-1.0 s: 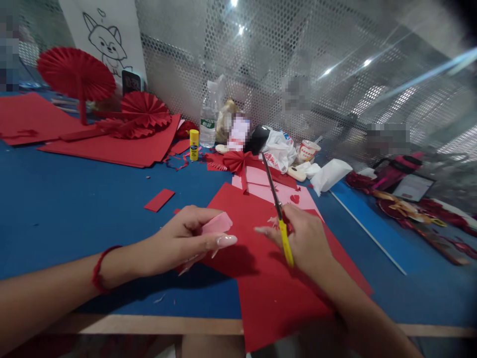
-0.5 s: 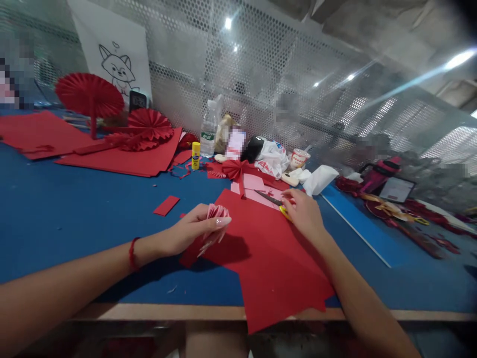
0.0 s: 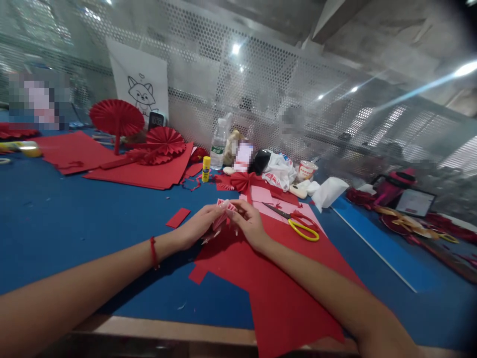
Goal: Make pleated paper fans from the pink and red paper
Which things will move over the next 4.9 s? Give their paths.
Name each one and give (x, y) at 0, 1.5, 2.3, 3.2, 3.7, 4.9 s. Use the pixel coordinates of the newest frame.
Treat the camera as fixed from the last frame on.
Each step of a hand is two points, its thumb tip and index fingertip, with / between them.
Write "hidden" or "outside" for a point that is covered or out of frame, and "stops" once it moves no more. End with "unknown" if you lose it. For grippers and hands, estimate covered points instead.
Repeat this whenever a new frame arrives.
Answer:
pink pleated paper fan: (225, 207) (220, 194) (229, 206) (226, 199) (232, 206) (225, 198)
left hand: (229, 200)/(219, 226) (218, 190)/(215, 193) (223, 197)/(220, 191) (214, 197)/(208, 191) (226, 201)/(222, 198) (221, 197)/(213, 185)
right hand: (227, 210)/(226, 205) (229, 212)/(236, 212) (231, 213)/(230, 210) (239, 204)/(244, 210) (238, 203)/(244, 209) (226, 214)/(231, 222)

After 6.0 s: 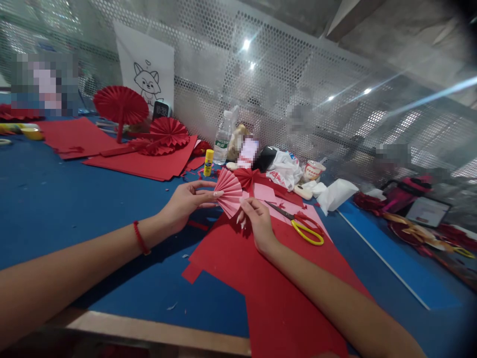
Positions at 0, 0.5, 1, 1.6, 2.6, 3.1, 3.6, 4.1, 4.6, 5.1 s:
pink pleated paper fan: (229, 192) (238, 217) (240, 224) (240, 229) (240, 223) (225, 183) (220, 181) (219, 178) (217, 181) (220, 185)
left hand: (223, 194)/(218, 187) (233, 216)/(229, 195) (234, 224)/(231, 200) (234, 230)/(231, 206) (233, 225)/(240, 209) (218, 190)/(208, 186) (213, 185)/(207, 182) (213, 184)/(206, 183) (209, 180)/(207, 179) (212, 184)/(205, 179)
right hand: (242, 200)/(241, 210) (261, 196)/(250, 197) (264, 193)/(254, 197) (256, 192)/(247, 200) (269, 189)/(247, 185) (250, 218)/(245, 212) (236, 221)/(228, 211) (235, 221)/(234, 201) (218, 238)/(214, 209) (211, 244)/(215, 205)

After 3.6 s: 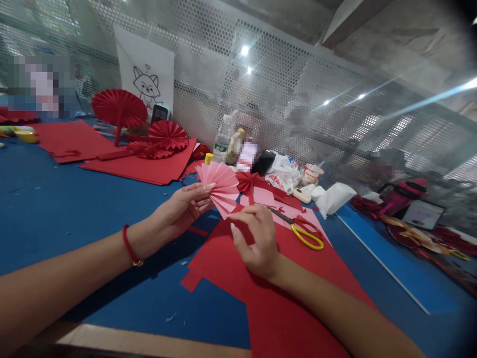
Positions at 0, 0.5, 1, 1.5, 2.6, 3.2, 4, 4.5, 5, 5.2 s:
pink pleated paper fan: (220, 186) (219, 183) (217, 186) (220, 190) (232, 203) (223, 199) (213, 181) (213, 180) (215, 184) (216, 184)
left hand: (213, 190)/(208, 187) (213, 189)/(207, 188) (209, 185)/(207, 184) (212, 189)/(205, 184) (229, 219)/(212, 202) (229, 213)/(223, 198) (218, 192)/(208, 190) (214, 187)/(202, 190) (215, 189)/(206, 189) (216, 189)/(209, 189)
right hand: (237, 227)/(229, 217) (236, 227)/(235, 207) (218, 244)/(214, 214) (211, 250)/(216, 210) (222, 234)/(225, 204) (218, 237)/(215, 208) (216, 238)/(215, 205) (224, 229)/(232, 197) (221, 235)/(218, 209) (226, 228)/(227, 202)

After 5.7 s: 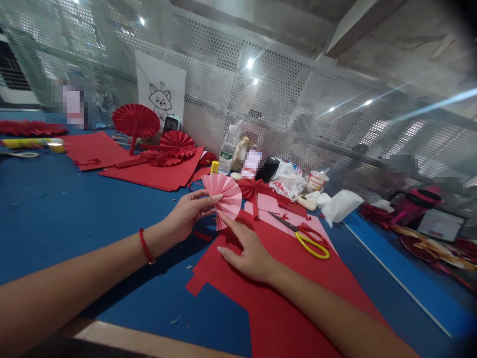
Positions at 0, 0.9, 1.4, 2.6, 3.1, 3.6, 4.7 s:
pink pleated paper fan: (224, 198) (210, 181) (214, 189) (168, 193) stops
small pink paper sheet: (268, 203) (268, 203) (268, 203) (268, 203) (268, 203) (276, 197) (224, 194)
small red paper fan with handle: (250, 189) (250, 189) (250, 189) (250, 189) (250, 189) (263, 188) (275, 202)
left hand: (222, 198)/(212, 196) (207, 182)/(192, 176) (209, 184)/(200, 185) (228, 209)/(227, 214) (229, 208)/(228, 212) (228, 206)/(228, 211) (224, 207)/(226, 193)
right hand: (221, 249)/(219, 213) (226, 236)/(221, 221) (226, 236)/(221, 222) (254, 212)/(255, 201) (260, 211)/(258, 200) (273, 205)/(270, 195) (233, 217)/(228, 217)

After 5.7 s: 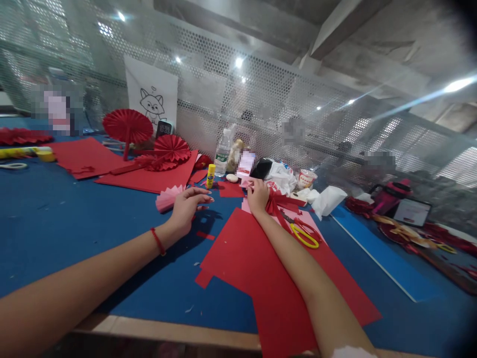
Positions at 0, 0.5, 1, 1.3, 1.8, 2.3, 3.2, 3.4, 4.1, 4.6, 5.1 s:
narrow pink paper strip: hidden hidden (233, 198) (232, 209) (231, 215) (234, 223) (243, 220) (242, 213) (247, 200) (248, 195) (249, 190)
left hand: (210, 198)/(207, 194) (208, 200)/(207, 195) (223, 200)/(224, 195) (236, 214)/(237, 214) (234, 218)/(232, 218) (232, 227)/(231, 222) (241, 228)/(240, 224) (235, 218)/(232, 221) (220, 197)/(215, 201) (214, 189)/(210, 193) (210, 184)/(204, 189)
right hand: (248, 187)/(246, 183) (247, 192)/(248, 191) (234, 196)/(235, 200) (233, 210)/(233, 211) (233, 212)/(231, 210) (247, 210)/(248, 212) (249, 216)/(248, 215) (258, 209)/(258, 210) (281, 197)/(280, 202) (292, 194)/(292, 201) (300, 192)/(298, 197)

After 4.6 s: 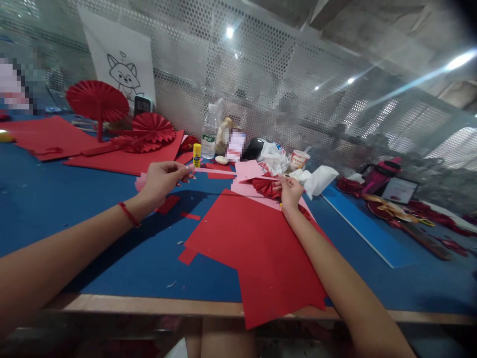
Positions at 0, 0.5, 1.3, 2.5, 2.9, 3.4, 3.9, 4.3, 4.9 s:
narrow pink paper strip: (234, 174) (235, 169) (232, 166) (229, 165) (228, 164) (236, 191) (226, 192) (232, 107) hidden
left hand: (195, 168)/(192, 173) (190, 162)/(184, 168) (178, 155)/(177, 159) (165, 151)/(168, 156) (162, 149)/(166, 154) (149, 148)/(157, 158) (190, 163)/(188, 175) (210, 182)/(209, 199) (212, 184)/(209, 203)
right hand: (281, 173)/(280, 180) (289, 171)/(287, 176) (292, 171)/(289, 179) (298, 171)/(292, 180) (300, 171)/(294, 180) (295, 172)/(289, 177) (237, 197)/(232, 188) (238, 117)/(234, 115) (240, 182)/(239, 173)

